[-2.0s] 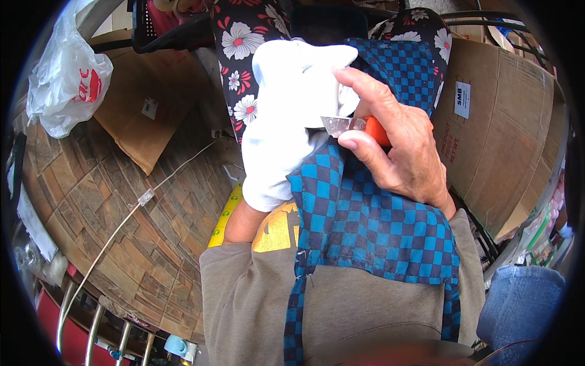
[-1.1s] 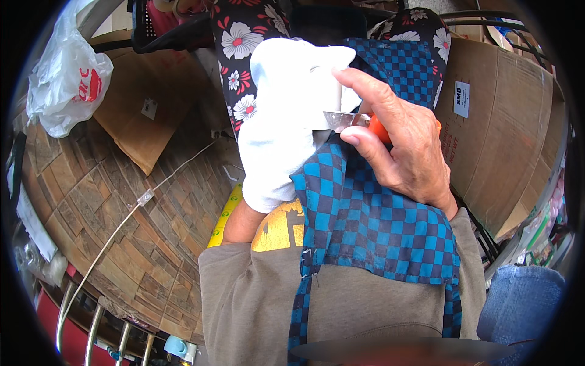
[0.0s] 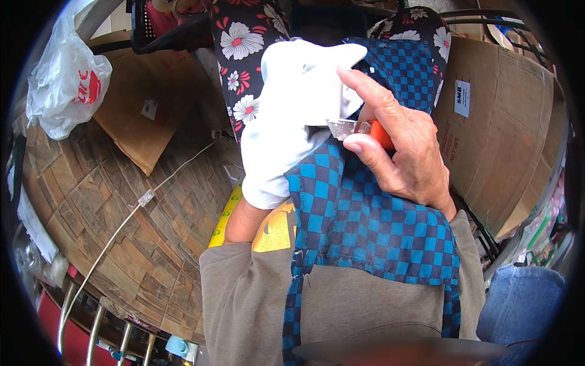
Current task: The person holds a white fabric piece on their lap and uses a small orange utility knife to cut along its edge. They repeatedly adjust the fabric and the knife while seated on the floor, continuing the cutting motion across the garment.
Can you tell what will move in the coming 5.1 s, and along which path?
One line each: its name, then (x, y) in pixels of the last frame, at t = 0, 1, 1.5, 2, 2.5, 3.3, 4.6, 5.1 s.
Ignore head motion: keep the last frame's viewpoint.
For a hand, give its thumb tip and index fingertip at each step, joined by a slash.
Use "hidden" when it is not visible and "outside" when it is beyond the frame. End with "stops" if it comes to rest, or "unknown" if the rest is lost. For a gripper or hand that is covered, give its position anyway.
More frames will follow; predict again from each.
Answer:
orange-handled knife: (370, 130) (372, 108) (375, 92) (368, 130) (368, 129) (374, 111) (383, 98) (381, 89)
small white candle: hidden hidden hidden hidden hidden hidden (330, 89) (345, 64)
right hand: (339, 143)/(340, 77) (341, 121)/(342, 72) (347, 104)/(345, 67) (338, 144)/(336, 71) (340, 143)/(336, 76) (343, 128)/(341, 73) (375, 79)/(361, 57) (380, 85)/(368, 42)

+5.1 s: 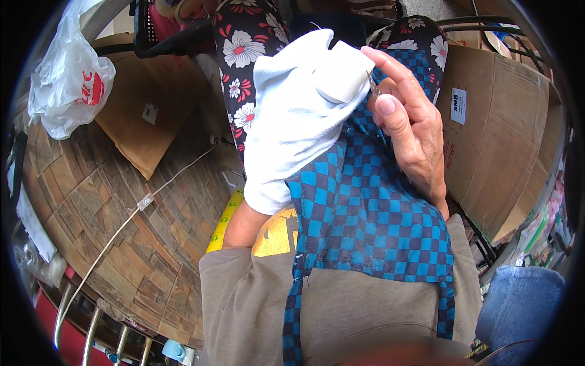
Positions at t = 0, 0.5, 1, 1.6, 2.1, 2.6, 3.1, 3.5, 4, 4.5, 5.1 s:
white cloth: (286, 119) (292, 118) (294, 105) (288, 123) (287, 126) (284, 129) (280, 131) (281, 124) (282, 125) (280, 126) (284, 128)
orange-handled knife: (378, 99) (388, 105) (412, 113) (387, 118) (385, 110) (380, 117) (380, 119) (370, 132) (367, 133) (367, 137) (376, 106)
small white candle: (344, 74) (346, 78) (374, 92) (334, 108) (333, 111) (328, 111) (325, 108) (324, 99) (322, 103) (319, 106) (327, 112)
left hand: (350, 106)/(340, 73) (365, 105)/(338, 55) (372, 100)/(346, 45) (362, 111)/(339, 59) (355, 121)/(339, 73) (345, 127)/(334, 86) (344, 118)/(336, 91) (328, 110)/(326, 94) (330, 108)/(325, 94) (337, 116)/(322, 87) (334, 117)/(326, 86)
right hand: (377, 95)/(365, 53) (374, 108)/(370, 56) (394, 89)/(371, 58) (366, 123)/(367, 71) (359, 115)/(358, 79) (354, 129)/(351, 80) (356, 128)/(350, 82) (346, 143)/(341, 94) (344, 142)/(337, 100) (345, 148)/(338, 106) (351, 117)/(349, 79)

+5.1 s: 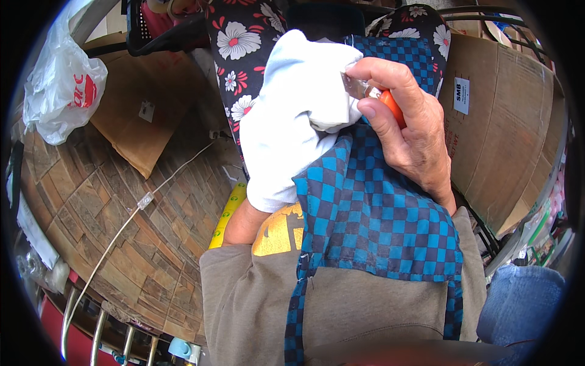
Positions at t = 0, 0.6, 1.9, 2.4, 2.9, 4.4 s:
white cloth: (283, 121) (281, 120) (289, 112) (292, 117) (289, 118) (261, 113)
orange-handled knife: (380, 95) (372, 122) (390, 94) (399, 108) (388, 82) (402, 78)
small white candle: (328, 102) (326, 99) (354, 86) (363, 82) (349, 68) hidden
left hand: (336, 108)/(326, 75) (335, 107)/(325, 77) (335, 119)/(331, 89) (334, 121)/(331, 89) (341, 111)/(340, 79) (312, 111)/(286, 82)
right hand: (354, 107)/(351, 68) (347, 136)/(341, 92) (364, 89)/(345, 55) (391, 96)/(355, 46) (352, 86)/(356, 40) (381, 87)/(370, 57)

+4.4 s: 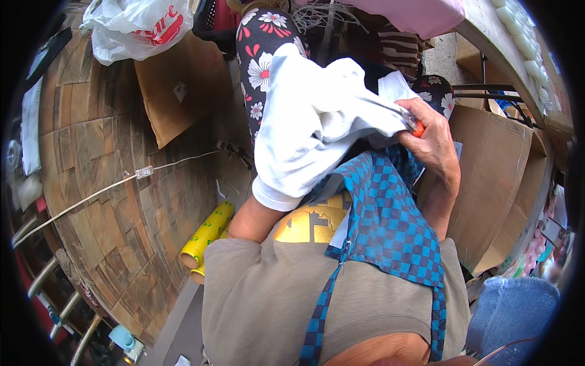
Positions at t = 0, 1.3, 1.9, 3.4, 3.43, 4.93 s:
white cloth: (311, 119) (300, 107) (286, 111) (336, 88) (338, 88) (325, 93)
orange-handled knife: (416, 128) (394, 137) (356, 125) (416, 83) (416, 84) (415, 98)
small white candle: hidden (316, 86) hidden (388, 82) (389, 82) (388, 93)
left hand: (362, 121)/(361, 91) (335, 99)/(330, 69) (330, 102)/(313, 66) (376, 97)/(382, 47) (376, 98)/(381, 49) (389, 101)/(399, 68)
right hand: (399, 132)/(396, 107) (352, 119)/(362, 94) (340, 115)/(337, 98) (394, 105)/(422, 88) (391, 108)/(422, 88) (387, 115)/(399, 67)

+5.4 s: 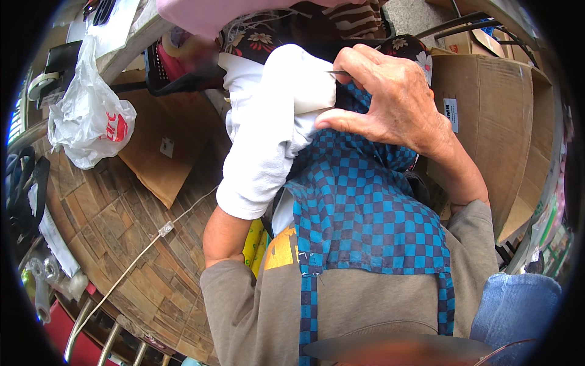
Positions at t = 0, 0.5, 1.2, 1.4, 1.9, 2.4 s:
white cloth: (265, 128) (261, 130) (240, 95) (243, 24) (298, 85) (268, 116)
orange-handled knife: (342, 72) (386, 85) (380, 103) (376, 99) (363, 88) (331, 82)
small white candle: (314, 91) (311, 93) outside (356, 10) (318, 44) (290, 73)
left hand: (320, 100)/(308, 60) (322, 105)/(315, 71) (239, 98)/(257, 63) (227, 93)/(247, 58) (260, 45)/(282, 30) (325, 72)/(301, 33)
right hand: (319, 122)/(341, 76) (319, 111)/(335, 78) (338, 111)/(332, 65) (291, 128)/(277, 86) (322, 40)/(335, 22) (281, 101)/(265, 52)

